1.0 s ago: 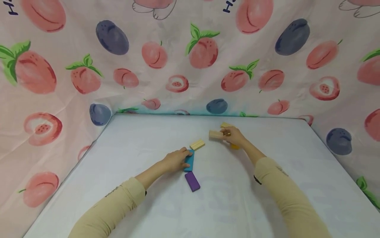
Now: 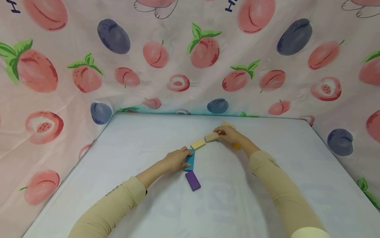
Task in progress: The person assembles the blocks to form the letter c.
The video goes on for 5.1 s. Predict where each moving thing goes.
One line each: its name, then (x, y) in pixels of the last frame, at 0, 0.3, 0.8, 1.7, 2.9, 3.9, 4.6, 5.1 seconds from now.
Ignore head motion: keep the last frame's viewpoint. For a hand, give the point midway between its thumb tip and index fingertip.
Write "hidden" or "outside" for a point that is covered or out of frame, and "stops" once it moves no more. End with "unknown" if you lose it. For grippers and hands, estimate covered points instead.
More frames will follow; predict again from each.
right hand: (216, 135) (215, 135) (214, 137) (214, 137) (201, 143) (198, 142) (212, 137) (209, 136)

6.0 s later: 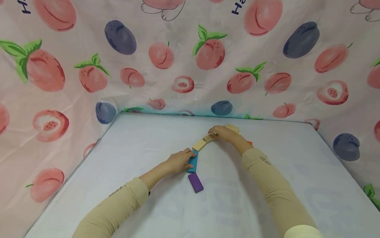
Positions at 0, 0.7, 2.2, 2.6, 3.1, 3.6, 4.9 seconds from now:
right hand: (211, 135) (219, 133) (243, 141) (243, 143) (242, 141) stops

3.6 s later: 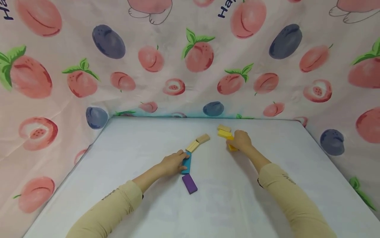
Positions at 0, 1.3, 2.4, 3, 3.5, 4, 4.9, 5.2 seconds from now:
golden yellow block: (231, 143) (230, 139) (217, 176) (208, 189) (208, 193) (206, 194) stops
right hand: (233, 141) (230, 141) (217, 177) (208, 190) (207, 195) (206, 195) stops

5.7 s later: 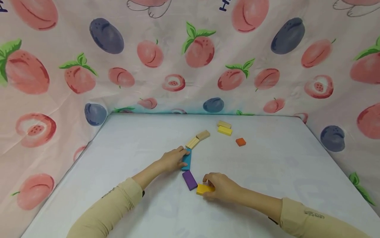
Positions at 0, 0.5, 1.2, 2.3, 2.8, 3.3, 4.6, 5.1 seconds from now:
right hand: (204, 190) (209, 180) (219, 163) (231, 137) (228, 132) (228, 125) (228, 129) (228, 125)

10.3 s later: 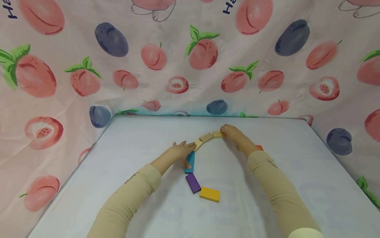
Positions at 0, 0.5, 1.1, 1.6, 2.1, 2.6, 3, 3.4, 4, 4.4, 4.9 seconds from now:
lemon yellow block: (241, 147) (241, 147) (241, 147) (241, 147) (241, 147) (250, 148) (249, 149) (249, 149) (248, 148) (247, 151) (249, 155)
right hand: (223, 134) (224, 134) (231, 134) (234, 137) (244, 144) (247, 147) stops

